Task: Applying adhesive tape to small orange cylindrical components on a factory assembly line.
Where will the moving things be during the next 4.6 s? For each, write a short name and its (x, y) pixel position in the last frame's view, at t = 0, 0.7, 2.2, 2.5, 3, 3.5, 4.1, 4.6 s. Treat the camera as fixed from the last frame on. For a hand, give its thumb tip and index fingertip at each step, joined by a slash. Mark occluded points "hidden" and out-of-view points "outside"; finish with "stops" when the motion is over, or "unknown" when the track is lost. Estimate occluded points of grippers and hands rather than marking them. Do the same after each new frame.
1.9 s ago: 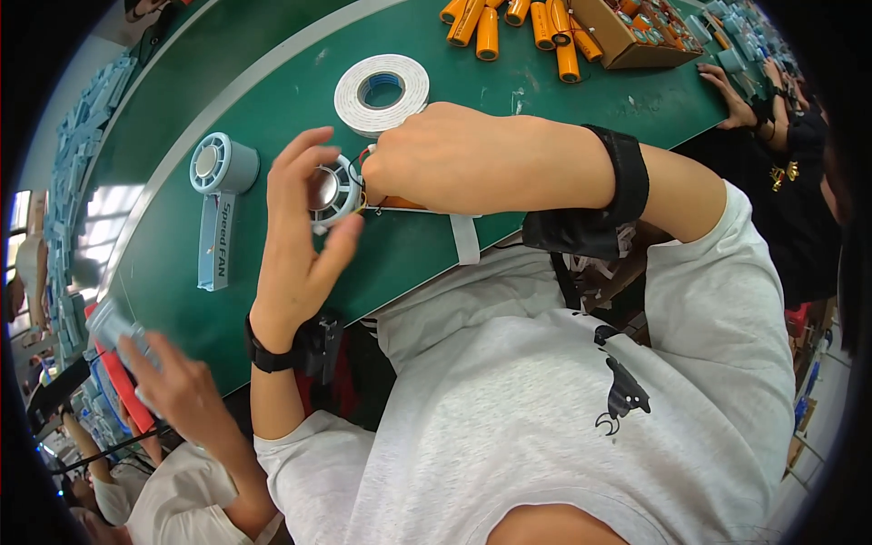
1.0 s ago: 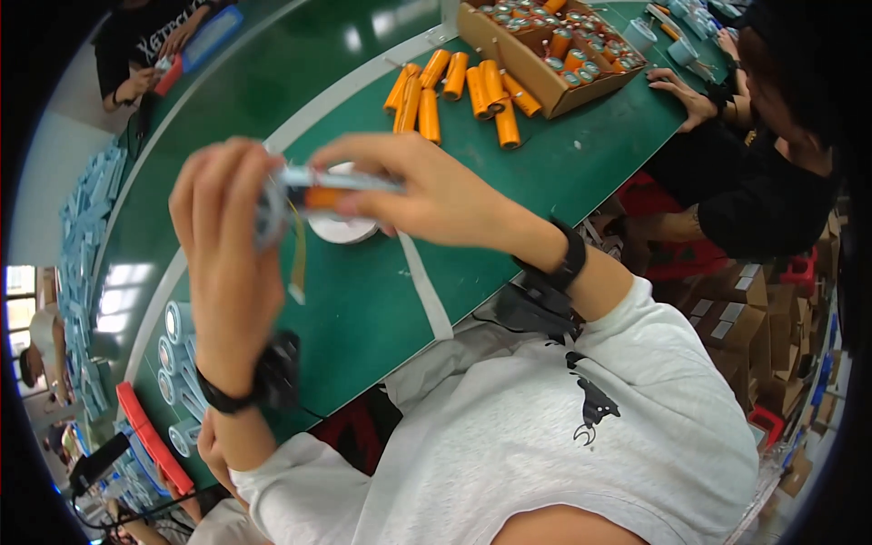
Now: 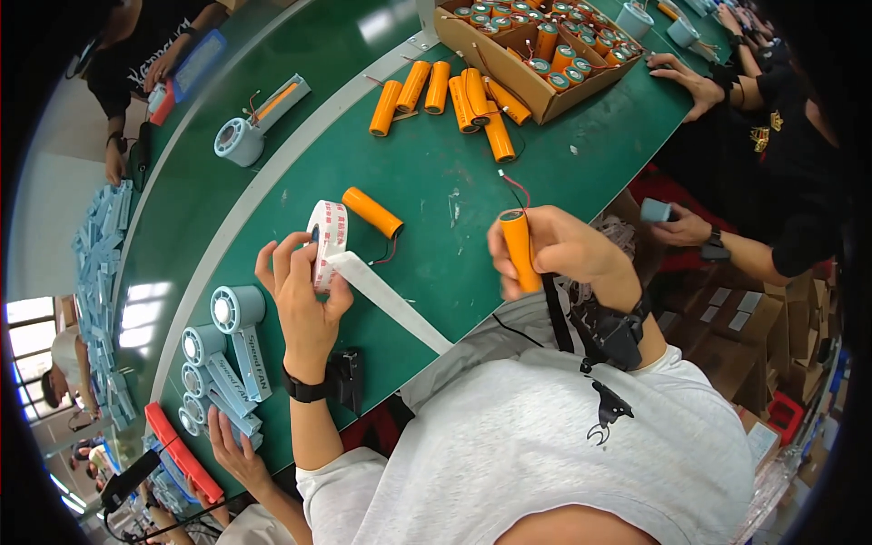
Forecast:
white tape roll: (327, 245) (253, 259) (350, 262) stops
light blue handheld fan housing: (243, 328) (243, 328) (281, 336) (304, 341) (312, 329) (315, 333) (302, 346) (287, 364)
orange cylindrical battery: (519, 251) (409, 258) (379, 295) (396, 283) (308, 345) (304, 366) stops
left hand: (344, 275)/(323, 241) (310, 265)/(266, 255) (287, 329)/(250, 289) (293, 363)/(272, 318) (315, 342)/(325, 322) (332, 332)/(324, 327) (322, 323)/(314, 320) (298, 325)/(291, 326)
right hand: (523, 280)/(484, 251) (403, 278)/(391, 260) (422, 237)/(352, 241) (422, 196)/(374, 210) (366, 317)/(338, 286) (365, 322)/(347, 313) (371, 320)/(358, 312) (356, 310)/(340, 316)

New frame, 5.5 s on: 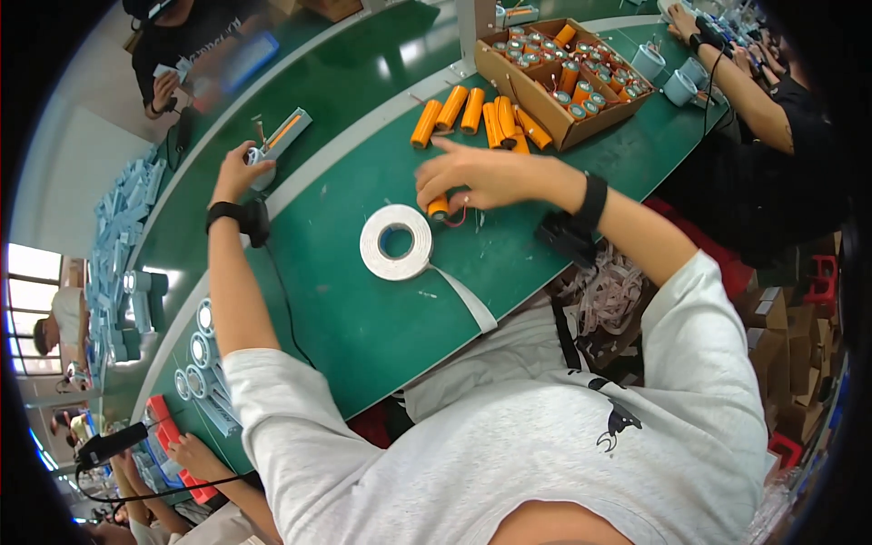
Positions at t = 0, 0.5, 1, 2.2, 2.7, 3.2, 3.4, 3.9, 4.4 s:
white tape roll: (396, 243) (397, 224) (338, 210) (392, 243) stops
light blue handheld fan housing: (270, 153) (315, 105) stops
light blue handheld fan housing: (207, 320) (207, 320) (207, 320) (207, 320) (298, 316) (301, 323) (305, 322) (298, 332) (289, 350)
orange cylindrical battery: (283, 131) (333, 85) (333, 85) (333, 85) hidden hidden hidden hidden hidden
orange cylindrical battery: (437, 203) (463, 265) (491, 188) (511, 67) (411, 216) (308, 321) (300, 336) (297, 352) (320, 346)
left hand: (271, 164)/(255, 146) (415, 279)/(407, 235) (365, 246)/(348, 218) (411, 293)/(406, 253) (297, 306)/(268, 276) (311, 333)/(313, 308) (319, 322)/(326, 301) (325, 318)/(323, 312) (304, 307)/(302, 302)
right hand: (448, 196)/(419, 201) (453, 280)/(459, 263) (470, 223)/(455, 214) (546, 37)/(518, 18) (444, 203)/(427, 155) (359, 304)/(337, 286) (355, 312)/(338, 301) (352, 321)/(352, 309) (348, 299)/(341, 299)

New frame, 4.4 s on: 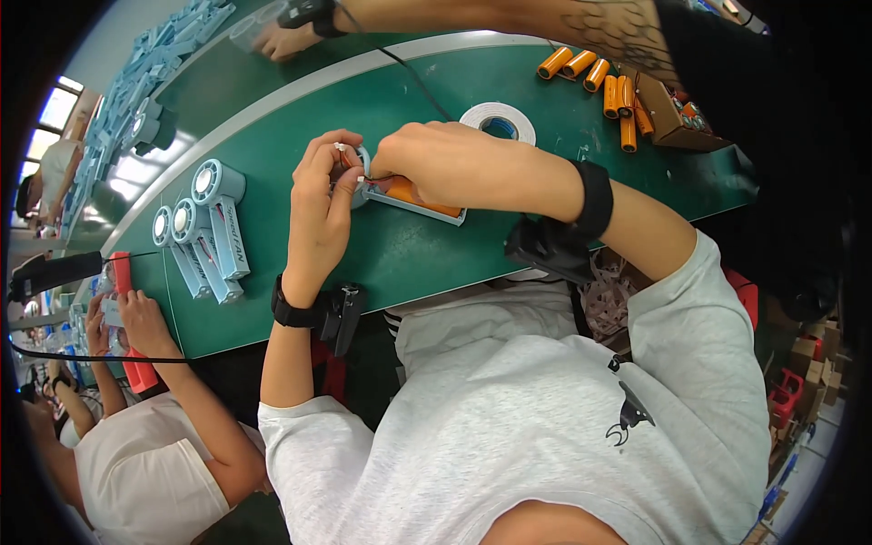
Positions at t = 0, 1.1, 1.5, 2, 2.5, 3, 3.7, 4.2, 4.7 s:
white tape roll: (497, 129) (497, 129) (534, 136) (484, 98) (405, 51) (437, 81) (502, 130) (488, 152) (488, 152)
light blue handheld fan housing: (371, 185) (349, 12) outside stops
light blue handheld fan housing: (221, 203) (221, 203) (221, 203) (221, 203) (221, 203) (221, 203) (221, 203) (271, 209) (359, 207)
orange cylindrical battery: (416, 196) outside outside outside outside outside hidden hidden hidden
orange cylindrical battery: (555, 63) (555, 63) (578, 96) (608, 148) (558, 208) (502, 47) (650, 58) (607, 94) (456, 179)
left hand: (358, 173)/(359, 165) (352, 22)/outside (512, 183)/(521, 146) (477, 163)/(468, 122) (437, 105)/(415, 61) (432, 132)/(440, 94) (498, 171)/(485, 154) (259, 200)/(237, 162) (361, 242)/(359, 212)
right hand: (415, 182)/(405, 180) (691, 266)/(684, 220) (525, 64)/(530, 57) (603, 169)/(576, 140) (533, 240)/(523, 215) (491, 58)/(473, 47) (663, 50)/(633, 29) (599, 101)/(593, 68) (451, 203)/(428, 155)

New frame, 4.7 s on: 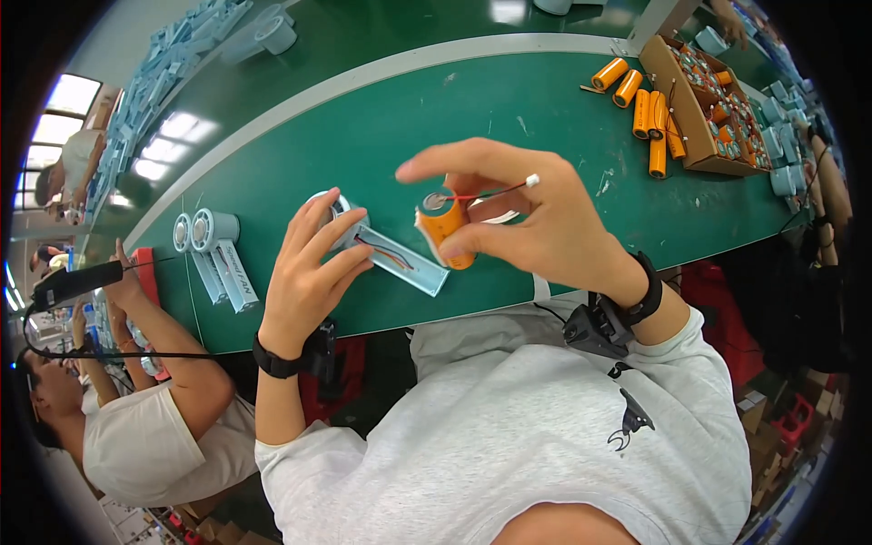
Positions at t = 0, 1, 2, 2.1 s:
light blue handheld fan housing: (361, 237) (369, 245) (387, 141) (401, 108)
orange cylindrical battery: (446, 230) (422, 250) (442, 179) (455, 155)
left hand: (368, 262)/(365, 235) (370, 218)/(373, 218) (375, 183)/(378, 86) (371, 129)/(357, 25)
right hand: (445, 247)/(420, 201) (425, 243)/(403, 236) (436, 198)/(410, 134) (443, 167)/(421, 104)

